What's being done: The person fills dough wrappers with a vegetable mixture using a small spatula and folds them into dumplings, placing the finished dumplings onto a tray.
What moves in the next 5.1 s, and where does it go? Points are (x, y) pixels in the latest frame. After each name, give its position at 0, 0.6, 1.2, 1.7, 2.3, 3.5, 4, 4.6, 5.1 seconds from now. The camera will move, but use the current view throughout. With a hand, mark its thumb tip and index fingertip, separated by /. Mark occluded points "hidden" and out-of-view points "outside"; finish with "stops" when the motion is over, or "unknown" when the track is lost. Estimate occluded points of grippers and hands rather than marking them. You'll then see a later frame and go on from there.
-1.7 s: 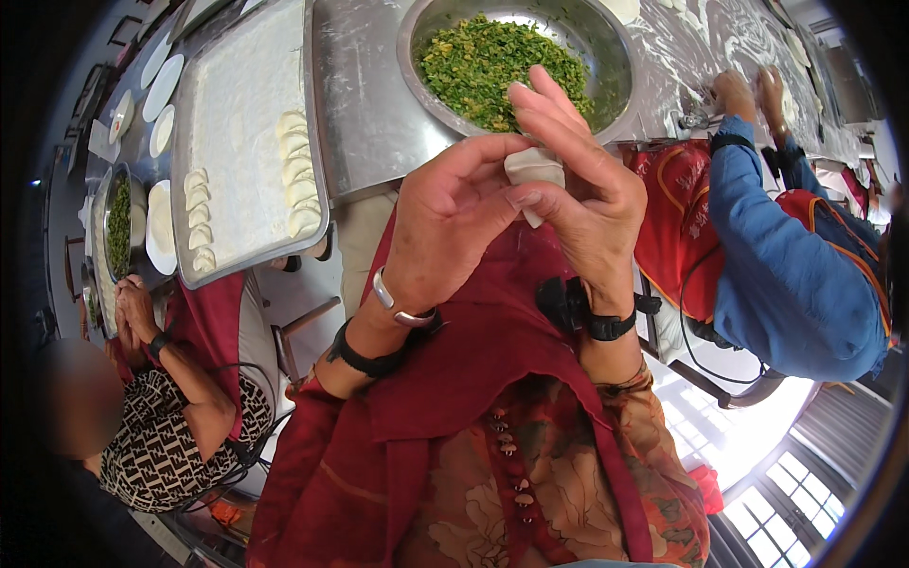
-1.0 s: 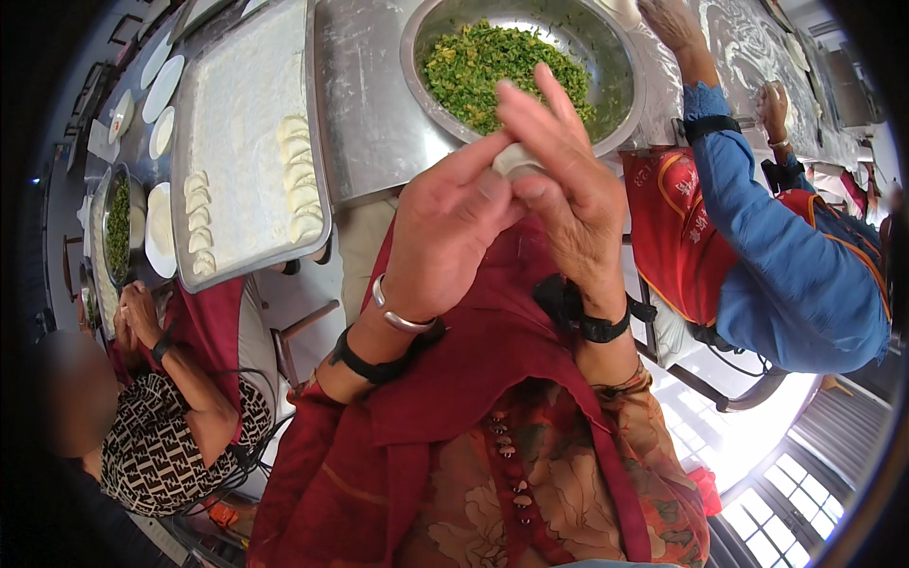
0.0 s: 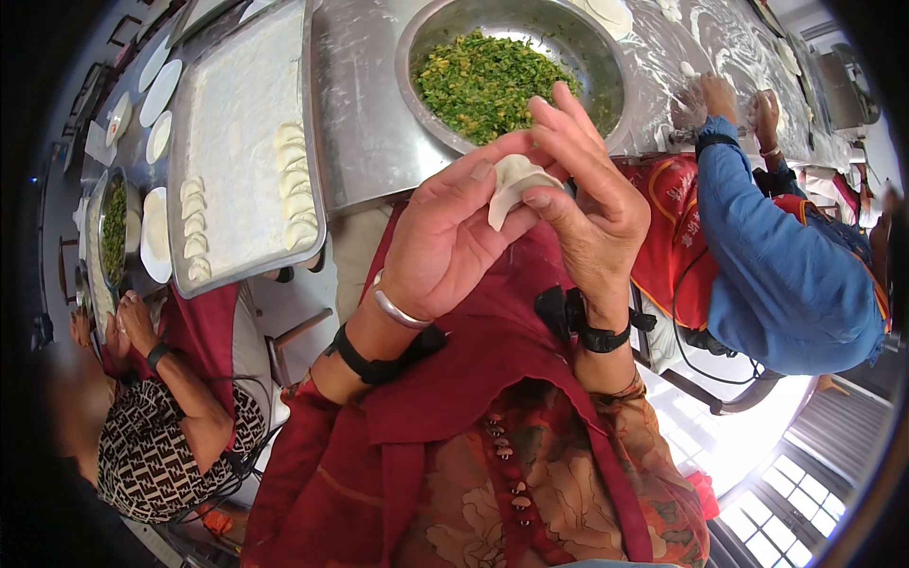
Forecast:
white dough dumpling: (517, 183) (508, 191) (500, 176) (499, 177) (487, 195) (443, 178) (480, 155) (523, 148) (502, 156)
left hand: (482, 161)/(524, 134) (454, 143)/(526, 144) (494, 184)/(504, 142) (501, 191)/(504, 144) (497, 203)/(501, 157) (441, 185)/(439, 144) (480, 163)/(482, 117) (509, 149)/(526, 122) (487, 154)/(511, 139)
right hand: (521, 193)/(530, 137) (510, 196)/(500, 159) (520, 176)/(520, 155) (512, 178)/(518, 165) (501, 207)/(493, 162) (599, 55)/(623, 39) (611, 76)/(610, 76) (569, 119)/(560, 98) (536, 162)/(501, 129)

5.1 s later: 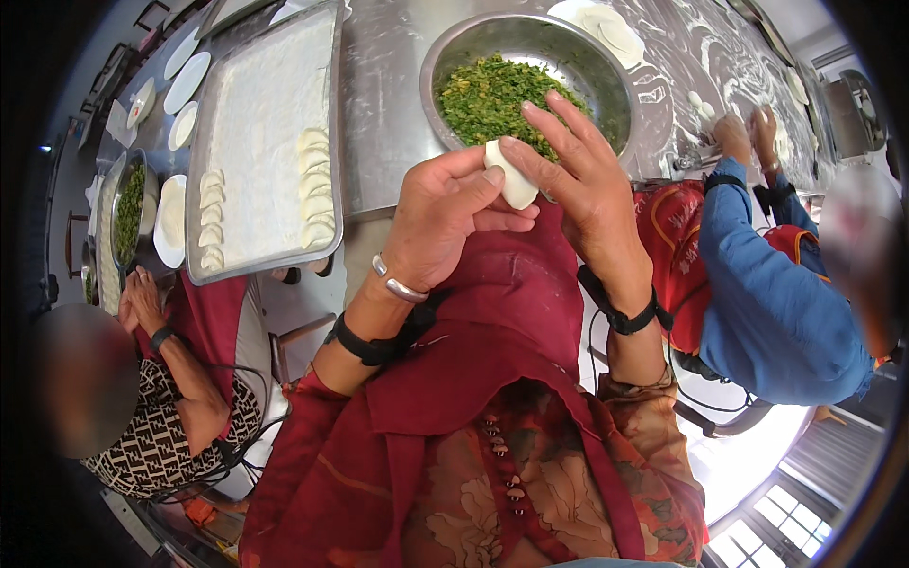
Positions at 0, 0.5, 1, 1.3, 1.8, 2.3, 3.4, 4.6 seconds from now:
white dough dumpling: (511, 173) (516, 182) (518, 215) (512, 193) (500, 186) (490, 180) (496, 188) (492, 205)
left hand: (498, 169)/(521, 158) (503, 181)/(509, 142) (509, 205)/(522, 171) (510, 199)/(518, 166) (508, 200)/(505, 155) (460, 180)/(499, 143) (451, 164)/(503, 139) (454, 169)/(509, 160)
right hand: (543, 180)/(512, 148) (522, 186)/(515, 136) (502, 201)/(500, 189) (500, 198)/(495, 160) (489, 191)/(483, 153) (482, 204)/(482, 135) (507, 176)/(511, 145) (501, 190)/(498, 176)

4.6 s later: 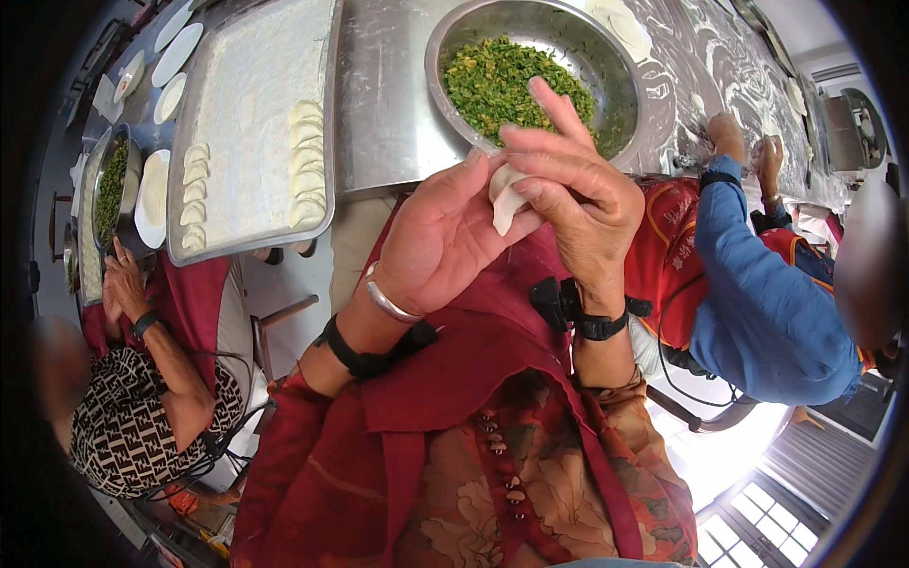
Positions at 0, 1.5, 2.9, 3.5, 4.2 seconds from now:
white dough dumpling: (510, 192) (523, 183) (524, 206) (499, 198) (514, 191)
left hand: (471, 151)/(529, 146) (472, 154)/(534, 163) (518, 217)/(526, 184) (517, 213)/(512, 163) (470, 162)/(525, 153)
right hand: (521, 176)/(520, 162) (523, 185)/(519, 177) (504, 210)/(505, 182) (497, 208)/(494, 169) (509, 182)/(499, 152)

